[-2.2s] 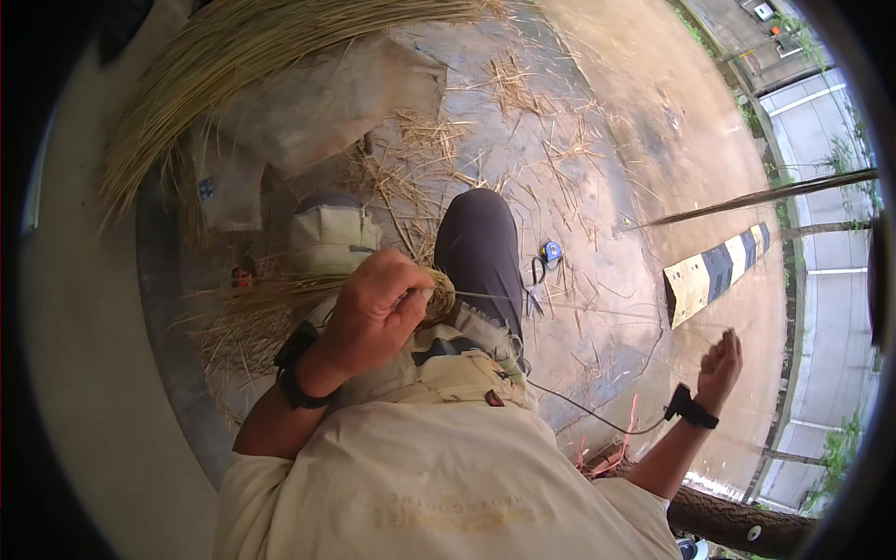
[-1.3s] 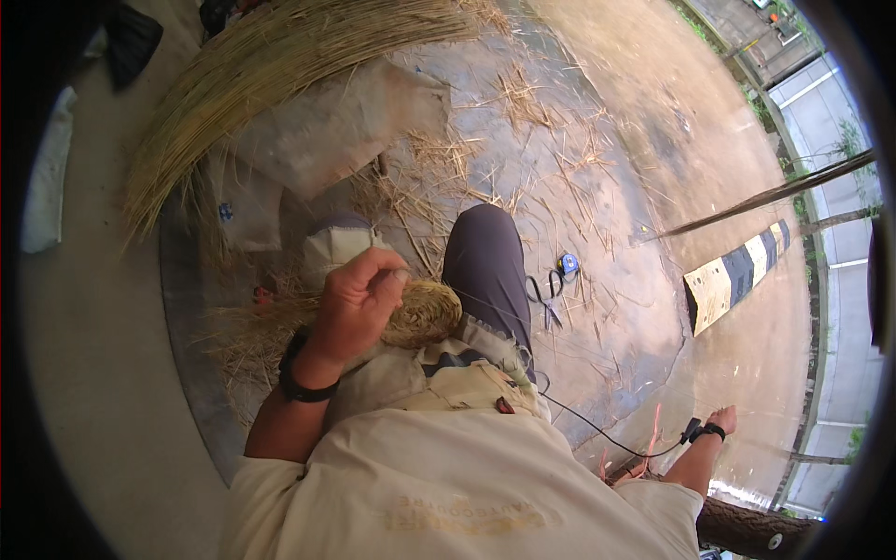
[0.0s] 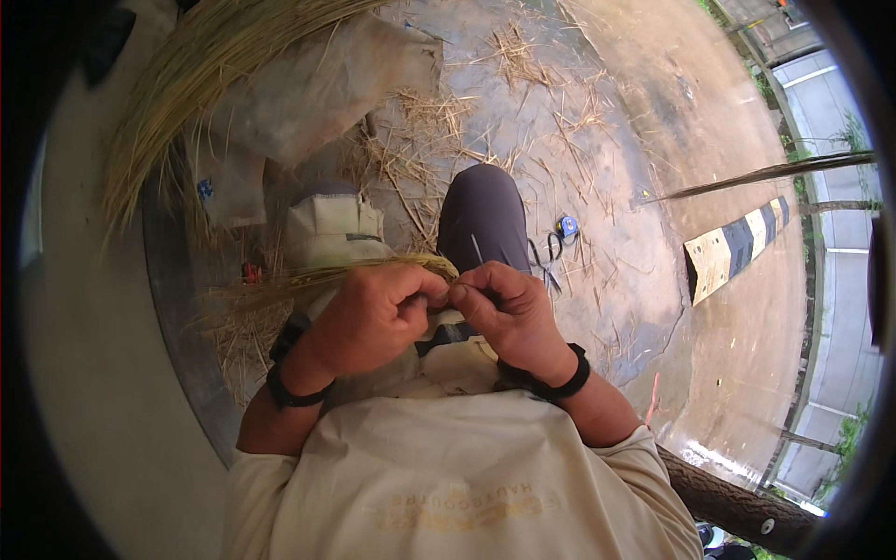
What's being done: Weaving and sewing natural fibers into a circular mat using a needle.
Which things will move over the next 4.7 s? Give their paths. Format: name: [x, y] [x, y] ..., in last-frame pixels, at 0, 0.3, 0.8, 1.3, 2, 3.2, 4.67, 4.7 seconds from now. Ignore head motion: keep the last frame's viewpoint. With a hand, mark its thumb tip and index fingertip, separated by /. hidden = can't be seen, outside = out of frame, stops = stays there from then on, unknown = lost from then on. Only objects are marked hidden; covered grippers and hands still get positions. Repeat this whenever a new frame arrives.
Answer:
long metal needle: [477, 252] [479, 254] [465, 271] [634, 249] hidden [471, 287] [467, 245] [468, 242]
thin sewing thread: [449, 294] [448, 300] [446, 302] [487, 298] [469, 293] [439, 298] stops
left hand: [424, 298]/[438, 288] [434, 305]/[441, 293] [434, 306]/[439, 297] [403, 300]/[412, 301] [429, 291]/[439, 293] [416, 263]/[444, 254] [425, 293]/[435, 226] [423, 290]/[434, 229]
right hand: [453, 296]/[458, 296] [454, 300]/[460, 299] [453, 306]/[458, 302] [575, 274]/[578, 262] [529, 297]/[515, 275] [451, 316]/[443, 300] [453, 291]/[442, 302] [452, 291]/[442, 301]

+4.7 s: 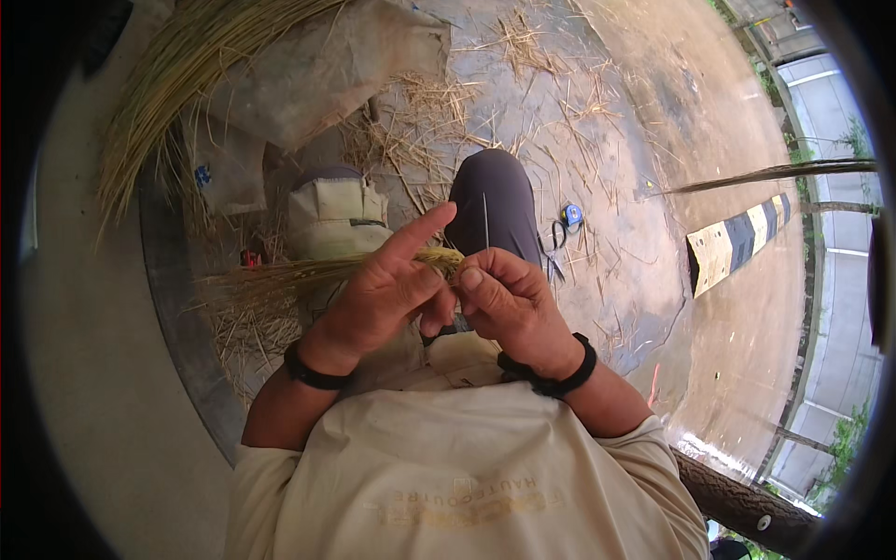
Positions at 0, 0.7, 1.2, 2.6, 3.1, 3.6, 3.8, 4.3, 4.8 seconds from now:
long metal needle: [486, 224] hidden hidden [482, 260] [463, 262] [443, 264] [441, 258] [437, 252] [434, 248]
thin sewing thread: [454, 284] [454, 285] [472, 266] [455, 275] [461, 281] [449, 278] [450, 276] hidden hidden
left hand: [439, 274]/[447, 209] [430, 264]/[448, 224] [415, 246]/[431, 237] [438, 264]/[459, 259] [432, 260]/[446, 260] [437, 277]/[444, 279] [438, 278]/[448, 278] [436, 272]/[453, 269] [440, 272]/[448, 268]
right hand: [469, 274]/[457, 285] [459, 301]/[445, 279] [507, 281]/[500, 288] [461, 288]/[461, 306] [489, 297]/[475, 273] [460, 297]/[442, 252] [465, 295]/[442, 252] [479, 295]/[444, 251] [472, 295]/[445, 249]

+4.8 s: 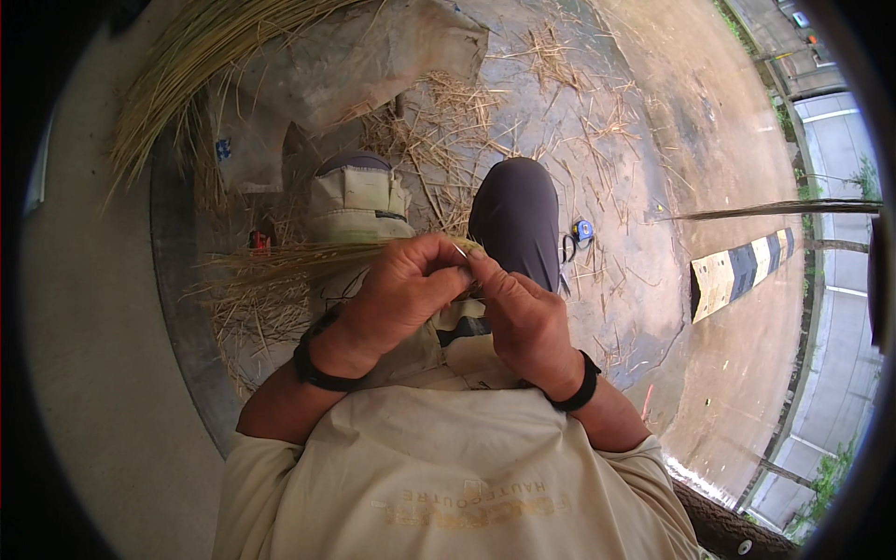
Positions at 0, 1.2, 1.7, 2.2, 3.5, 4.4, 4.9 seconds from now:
long metal needle: [461, 252] [459, 298] [543, 235] hidden [781, 334] [681, 286] [506, 226]
thin sewing thread: hidden [487, 290] [486, 245] [592, 282] [591, 275] hidden hidden
left hand: [466, 276]/[474, 273] [461, 293]/[469, 289] [463, 252]/[468, 243] [428, 239]/[435, 232] [418, 243]/[423, 237] [444, 270]/[449, 263] [444, 282]/[456, 269]
right hand: [492, 302]/[474, 254] [496, 302]/[486, 283] [507, 241]/[504, 235] [748, 296]/[745, 289] [772, 323]/[767, 331] [473, 280]/[476, 250] [474, 277]/[476, 269]

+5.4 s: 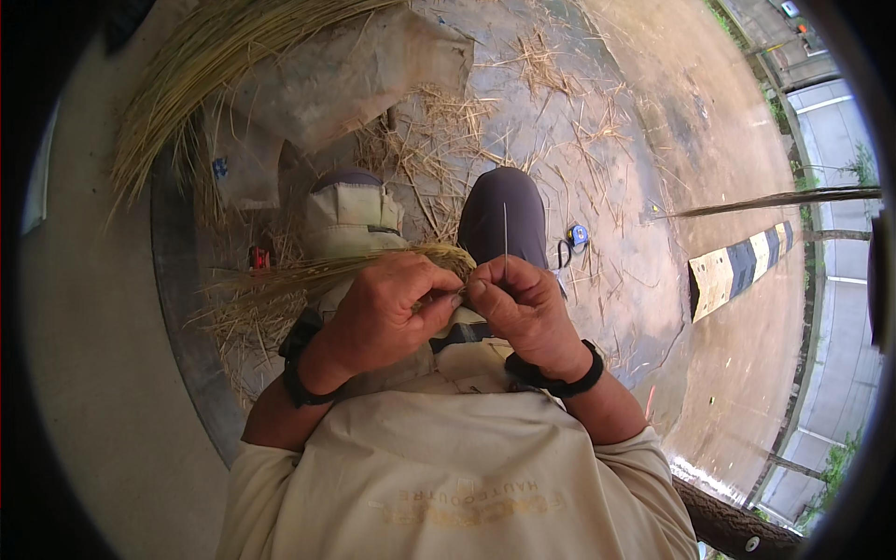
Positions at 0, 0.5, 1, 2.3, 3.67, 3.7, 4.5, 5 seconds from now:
coiled straw mat: [442, 260] [442, 260] [442, 260] [417, 260] [422, 340] [423, 336] [471, 309] [411, 276]
long metal needle: [505, 234] [498, 244] [572, 260] hidden hidden hidden [372, 441] [397, 364]
thin sewing thread: [465, 291] [475, 295] [484, 298] [514, 241] hidden hidden [524, 268] [494, 263]
left hand: [445, 296]/[452, 285] [442, 293]/[448, 289] [441, 300]/[443, 299] [380, 254]/[373, 229] [396, 285]/[412, 256] [391, 283]/[405, 257] [419, 287]/[418, 268] [375, 243]/[363, 242]
right hand: [473, 289]/[470, 291] [466, 297]/[468, 297] [525, 294]/[535, 283] [638, 244]/[633, 234] [450, 271]/[460, 289] [450, 277]/[462, 293] [403, 408]/[372, 392] [566, 278]/[561, 249]

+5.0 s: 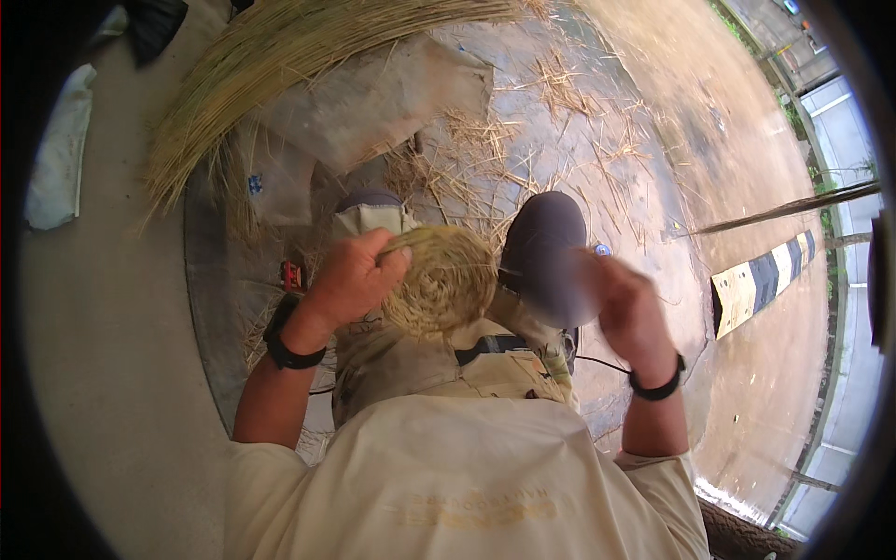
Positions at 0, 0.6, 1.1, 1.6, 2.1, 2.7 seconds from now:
coiled straw mat: [438, 281] [455, 278] [463, 268] [467, 278] [475, 316] [250, 242]
long metal needle: [422, 363] [453, 285] [455, 295] hidden hidden hidden
thin sewing thread: [515, 274] [545, 289] hidden hidden hidden [492, 249]
left hand: [406, 255]/[395, 255] [414, 263]/[414, 247] [428, 279]/[426, 261] [434, 293]/[431, 278] [451, 318]/[439, 317] [222, 234]/[215, 227]
right hand: [582, 289]/[578, 261] [472, 317]/[469, 308] [468, 298]/[458, 307] [463, 308]/[463, 316] [473, 227]/[466, 229] [687, 278]/[686, 266]

